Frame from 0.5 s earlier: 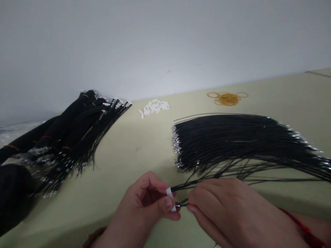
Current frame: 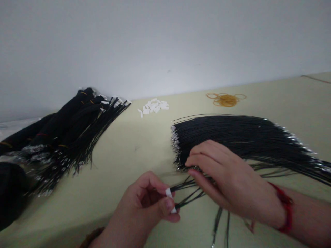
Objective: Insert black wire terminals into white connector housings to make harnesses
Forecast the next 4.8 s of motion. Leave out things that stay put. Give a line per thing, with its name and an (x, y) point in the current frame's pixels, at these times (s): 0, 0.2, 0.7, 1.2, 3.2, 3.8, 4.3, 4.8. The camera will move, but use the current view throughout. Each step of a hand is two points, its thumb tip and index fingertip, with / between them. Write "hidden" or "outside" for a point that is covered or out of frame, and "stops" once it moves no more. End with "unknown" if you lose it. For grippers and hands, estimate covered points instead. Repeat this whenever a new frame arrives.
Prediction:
white connector with black wires: (171, 200) (170, 199) (170, 194) (171, 194) hidden (102, 133) (112, 114) (116, 105)
left hand: (182, 200)/(166, 197) (182, 196)/(166, 196) (177, 192)/(164, 191) (174, 192)/(163, 190) unknown
right hand: (193, 172)/(187, 169) (196, 156)/(192, 156) (202, 182)/(192, 184) (204, 200)/(206, 210) (227, 153)/(215, 153) (231, 166)/(215, 165) (223, 164)/(215, 166) (224, 166)/(219, 167)

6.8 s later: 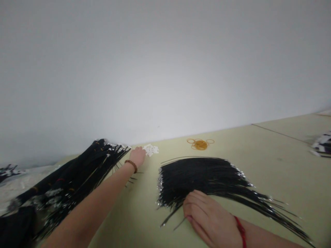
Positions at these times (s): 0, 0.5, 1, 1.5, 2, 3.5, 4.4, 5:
white connector housing: hidden (148, 153) (149, 219) (146, 219) (145, 222) (149, 234) (147, 221) (147, 221)
black wire with metal terminal: (199, 206) (229, 165) (223, 187) (219, 203) (219, 203) hidden hidden hidden
black wire with metal terminal: hidden hidden hidden (196, 208) (180, 207) (181, 197) (181, 192) (180, 192)
left hand: (147, 157)/(145, 153) (152, 158)/(151, 157) (151, 217)/(154, 223) (150, 215)/(151, 220) (151, 223)/(148, 223) (155, 233)/(149, 239) (153, 216)/(148, 223) (153, 217)/(148, 225)
right hand: (194, 215)/(186, 217) (229, 116)/(232, 116) unknown

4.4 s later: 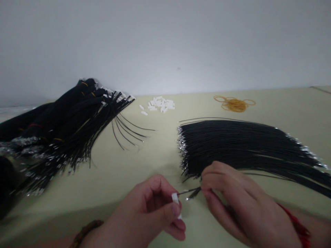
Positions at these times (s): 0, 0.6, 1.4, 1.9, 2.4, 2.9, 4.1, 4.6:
white connector housing: (176, 205) (176, 205) (179, 214) (177, 210) (175, 206) (175, 204) (177, 207) (173, 200)
black wire with metal terminal: (253, 174) (249, 174) (252, 176) (262, 178) (255, 179) (257, 178) (264, 186) (270, 189)
left hand: (190, 204)/(175, 204) (192, 205)/(176, 206) (193, 213)/(178, 212) (194, 209)/(176, 210) (191, 202)/(173, 204) (189, 201)/(174, 204) (192, 209)/(176, 208) (183, 198)/(171, 201)
right hand: (207, 187)/(200, 188) (204, 199)/(196, 200) (201, 203)/(194, 207) (198, 166)/(194, 165) (207, 186)/(198, 186) (205, 194)/(199, 194) (195, 172)/(190, 171) (211, 186)/(200, 186)

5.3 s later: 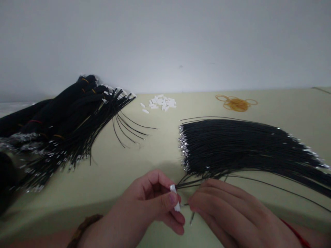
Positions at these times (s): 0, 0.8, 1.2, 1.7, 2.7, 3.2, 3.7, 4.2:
white connector housing: (175, 198) (177, 202) (176, 201) (176, 200) (174, 196) (175, 198) (176, 201) (178, 204)
left hand: (185, 196)/(173, 198) (192, 202)/(175, 202) (185, 199)/(173, 198) (186, 198)/(173, 199) (185, 193)/(174, 195) (184, 196)/(174, 198) (186, 198)/(175, 199) (189, 203)/(176, 203)

